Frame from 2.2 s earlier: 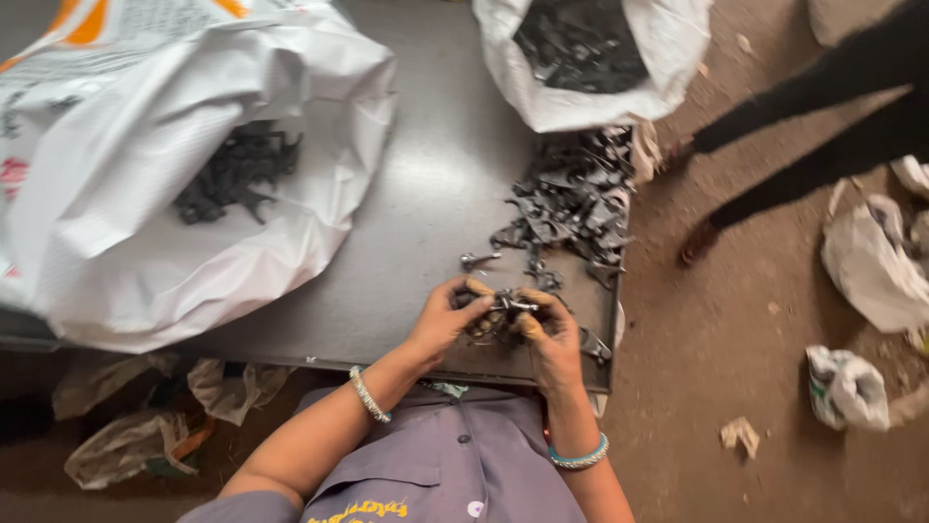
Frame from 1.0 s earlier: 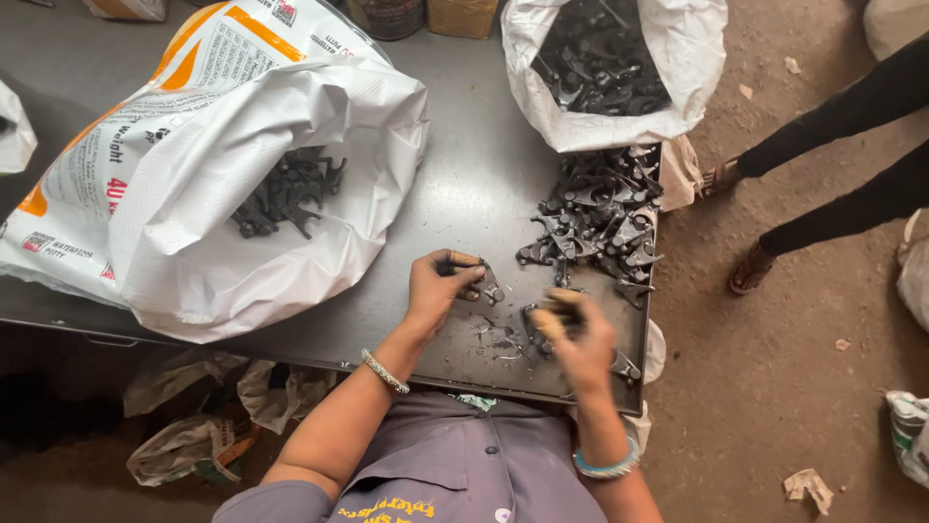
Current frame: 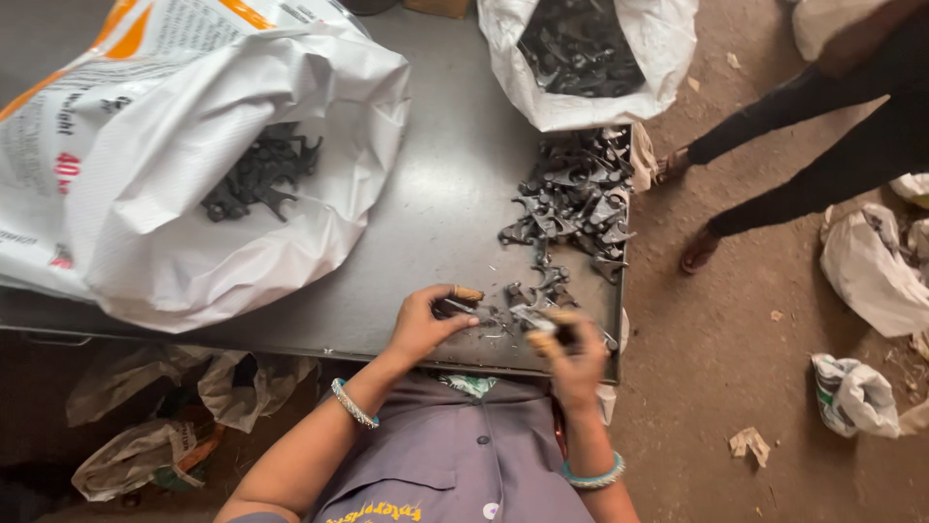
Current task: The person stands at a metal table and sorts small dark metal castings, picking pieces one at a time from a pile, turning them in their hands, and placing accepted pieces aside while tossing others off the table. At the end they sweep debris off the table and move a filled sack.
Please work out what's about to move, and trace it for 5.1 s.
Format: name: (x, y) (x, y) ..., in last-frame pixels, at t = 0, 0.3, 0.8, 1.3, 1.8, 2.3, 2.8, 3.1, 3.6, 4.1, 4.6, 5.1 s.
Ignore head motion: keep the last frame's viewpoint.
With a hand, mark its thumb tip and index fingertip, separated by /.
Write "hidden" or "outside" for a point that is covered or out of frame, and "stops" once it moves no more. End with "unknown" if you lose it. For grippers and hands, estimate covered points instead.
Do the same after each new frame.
dark metal fork casting: (534, 320) (694, 333) hidden hidden hidden hidden hidden hidden hidden hidden hidden hidden
dark metal fork casting: hidden hidden hidden hidden (535, 297) (696, 335) hidden hidden hidden hidden hidden hidden
dark metal fork casting: hidden hidden hidden hidden hidden hidden (525, 314) (521, 296) (531, 271) (272, 197) hidden hidden
dark metal fork casting: hidden hidden hidden hidden hidden hidden hidden hidden hidden hidden (547, 295) (502, 312)
left hand: (477, 321)/(476, 295) (503, 312)/(525, 269) (489, 282)/(499, 254) (524, 301)/(538, 277) (508, 289)/(526, 256) (532, 319)/(539, 292) (516, 302)/(516, 292) (510, 283)/(504, 278) (517, 278)/(520, 268) (255, 177)/(241, 171) (461, 259)/(453, 238) (485, 302)/(482, 296)
right hand: (533, 335)/(549, 317) (680, 321)/(698, 332) (507, 310)/(528, 285) (609, 319)/(623, 315) (518, 300)/(542, 285) (687, 327)/(713, 328) (603, 303)/(621, 302) (523, 309)/(545, 285) (536, 296)/(557, 267) (545, 291)/(577, 264) (534, 297)/(564, 273) (495, 323)/(528, 295)

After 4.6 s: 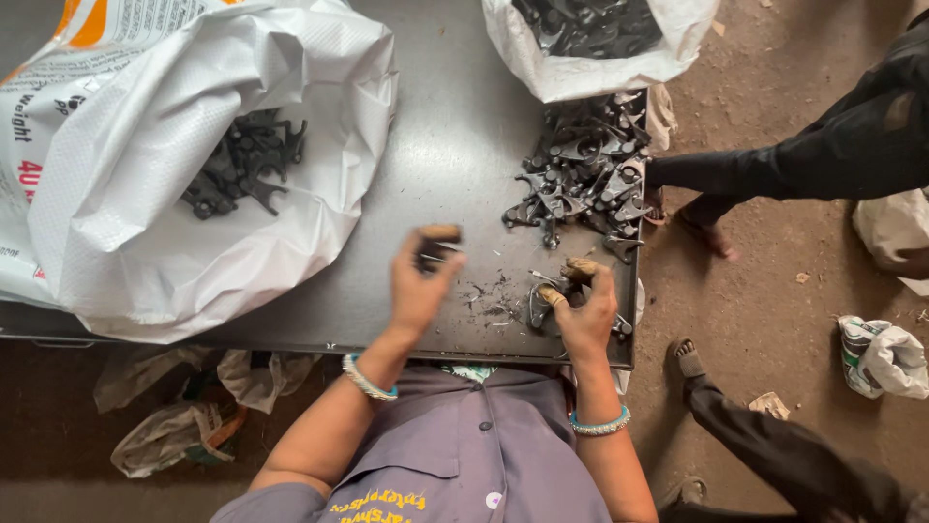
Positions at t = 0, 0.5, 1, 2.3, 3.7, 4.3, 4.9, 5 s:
dark metal fork casting: (559, 286) (510, 307) (273, 202) hidden hidden hidden hidden hidden
dark metal fork casting: (536, 308) (536, 308) (536, 308) (536, 308) (537, 298) (513, 317) (504, 289) (443, 252)
left hand: (464, 254)/(455, 232) (492, 297)/(489, 291) (250, 196)/(239, 196) (478, 277)/(470, 274) (519, 302)/(513, 294) (511, 301)/(514, 309) (486, 286)/(490, 289) (430, 252)/(441, 259)
right hand: (545, 288)/(576, 264) (503, 319)/(537, 288) (560, 282)/(582, 269) (552, 301)/(564, 277) (549, 315)/(563, 277) (522, 326)/(535, 284) (526, 311)/(541, 283) (535, 286)/(557, 264)

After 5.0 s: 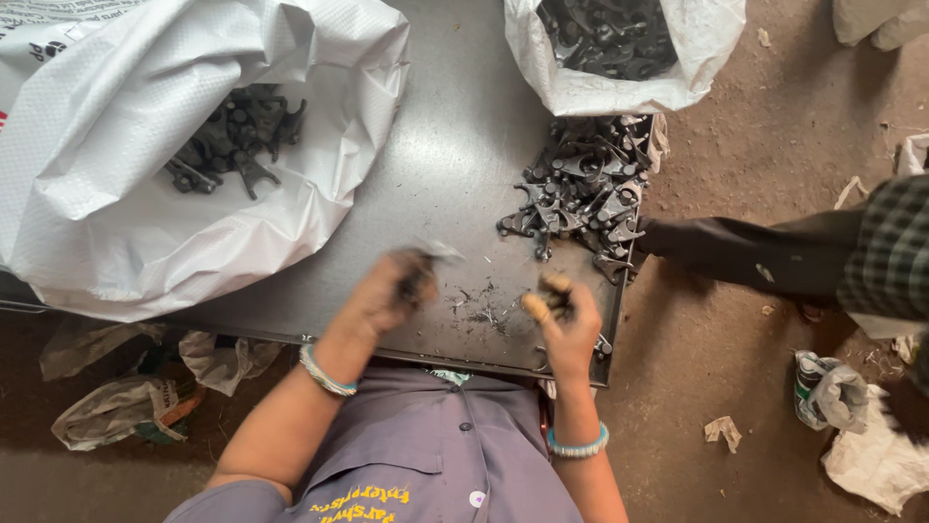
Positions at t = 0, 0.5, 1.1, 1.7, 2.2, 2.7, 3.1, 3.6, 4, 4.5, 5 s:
dark metal fork casting: (556, 301) (537, 269) (514, 317) (670, 362) hidden hidden hidden hidden hidden hidden hidden
dark metal fork casting: hidden hidden hidden hidden hidden (536, 289) (518, 308) (519, 303) (521, 306) (586, 323) (646, 325)
left hand: (420, 253)/(430, 262) (467, 271)/(470, 256) (500, 314)/(493, 299) (534, 254)/(564, 216) (519, 236)/(549, 218) (505, 309)/(516, 281) (512, 310)/(507, 293) (501, 300)/(500, 298) (504, 306)/(502, 301) (533, 317)/(536, 293) (532, 265)/(530, 254)
right hand: (523, 299)/(547, 278) (533, 287)/(563, 261) (527, 326)/(518, 309) (682, 330)/(695, 340) (571, 242)/(569, 205) (538, 302)/(564, 279) (515, 324)/(555, 290) (550, 301)/(527, 302) (563, 304)/(537, 300) (558, 318)/(579, 305) (663, 322)/(690, 324)

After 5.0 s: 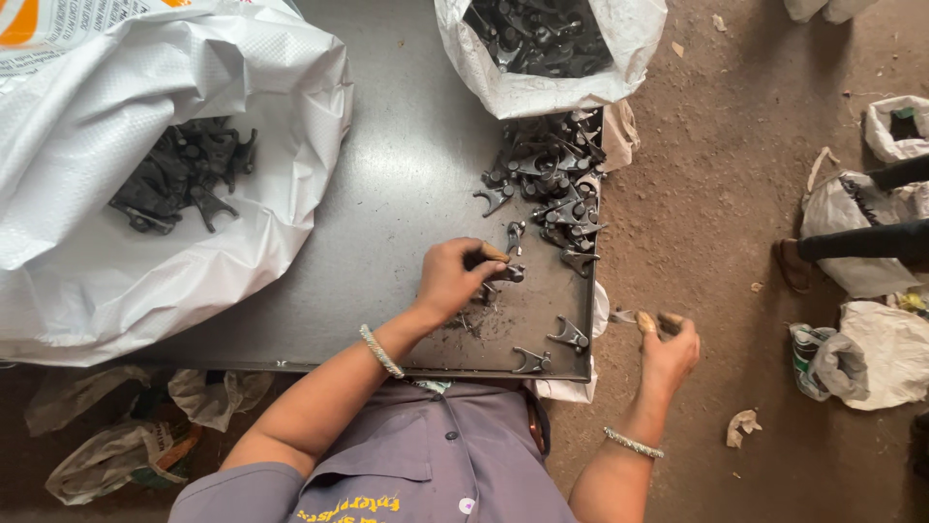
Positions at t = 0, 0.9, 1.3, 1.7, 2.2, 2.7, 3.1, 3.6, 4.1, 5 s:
dark metal fork casting: (505, 272) (539, 310) (657, 323) hidden hidden hidden hidden hidden hidden hidden
dark metal fork casting: hidden hidden (472, 289) (469, 287) (526, 300) (501, 309) (496, 312) (514, 288) (517, 298) (626, 303)
left hand: (501, 267)/(498, 257) (490, 304)/(480, 297) (465, 319)/(456, 270) (457, 309)/(443, 274) (466, 310)/(455, 276) (487, 311)/(484, 303) (478, 307)/(474, 306) (453, 290)/(444, 293) (455, 287)/(450, 296) (465, 319)/(465, 284)
right hand: (641, 311)/(667, 310) (556, 317)/(563, 307) (651, 314)/(676, 316) (474, 303)/(490, 280) (541, 308)/(538, 292) (516, 300)/(506, 290) (510, 305)/(499, 301) (497, 284)/(514, 268) (497, 298)/(510, 275) (606, 297)/(624, 290)

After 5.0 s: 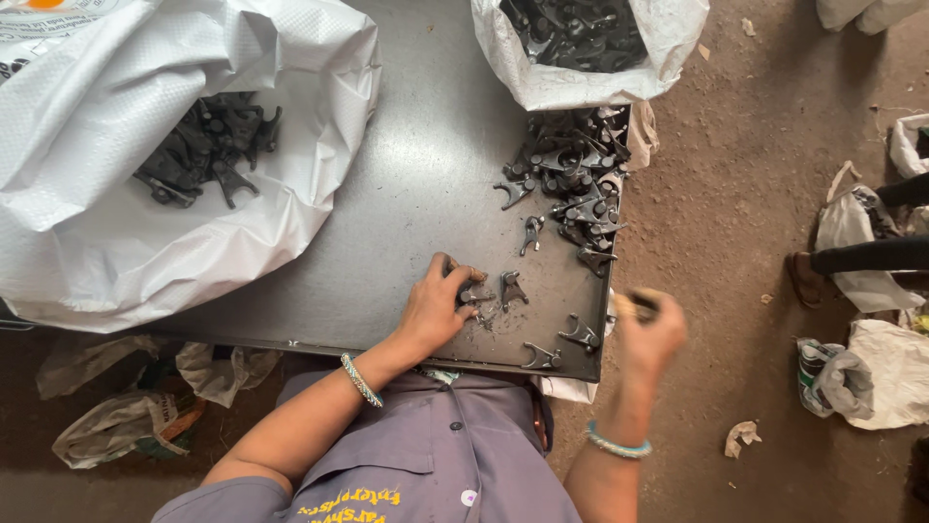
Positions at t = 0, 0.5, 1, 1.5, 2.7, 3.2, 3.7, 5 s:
dark metal fork casting: (511, 289) (591, 299) (650, 309) hidden hidden hidden hidden hidden
dark metal fork casting: (476, 295) (475, 298) (501, 279) (502, 291) hidden hidden hidden hidden
dark metal fork casting: (531, 232) (531, 232) (531, 232) (531, 232) (538, 232) (512, 295) (505, 303) (678, 325)
left hand: (476, 312)/(479, 277) (466, 301)/(466, 275) (485, 279)/(492, 280) (495, 292)/(494, 294) (385, 214)/(399, 203) (498, 301)/(486, 289) (490, 285)/(489, 290) (568, 231)/(607, 162)
right hand: (619, 299)/(637, 293) (569, 295)/(588, 282) (624, 300)/(645, 293) (492, 306)/(520, 280) (515, 235)/(539, 212) (526, 310)/(545, 277) (529, 303)/(526, 279) (676, 311)/(697, 322)

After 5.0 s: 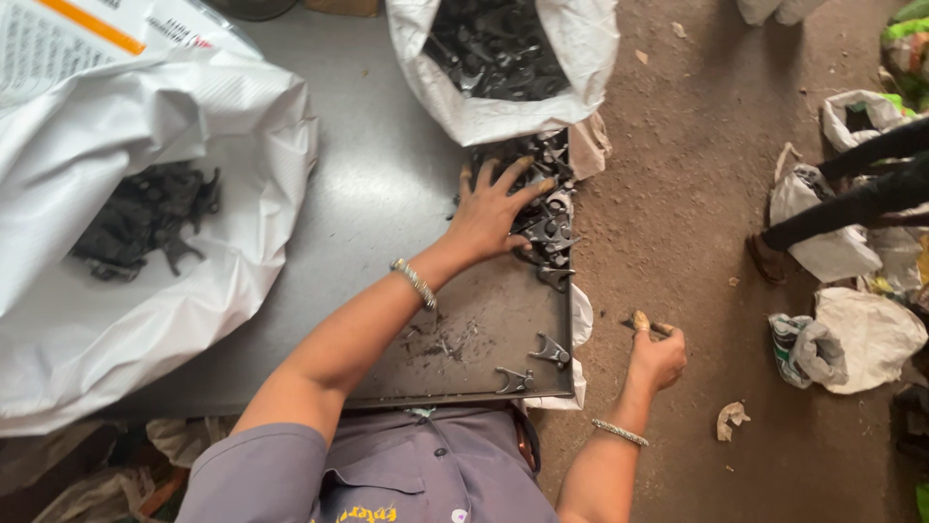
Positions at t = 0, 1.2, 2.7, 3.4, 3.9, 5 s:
dark metal fork casting: (550, 352) (550, 352) (550, 352) (553, 336) (554, 325) (501, 316)
pile of dark metal castings: (531, 203) (461, 260) (451, 256) stops
left hand: (525, 250)/(552, 181) (436, 315)/(438, 270) (434, 366)/(436, 346) (435, 367)/(437, 346) stops
right hand: (642, 312)/(663, 320) (511, 269)/(559, 250) (533, 263)/(545, 239) (532, 285)/(541, 281) (585, 306)/(574, 302) (501, 318)/(515, 296)

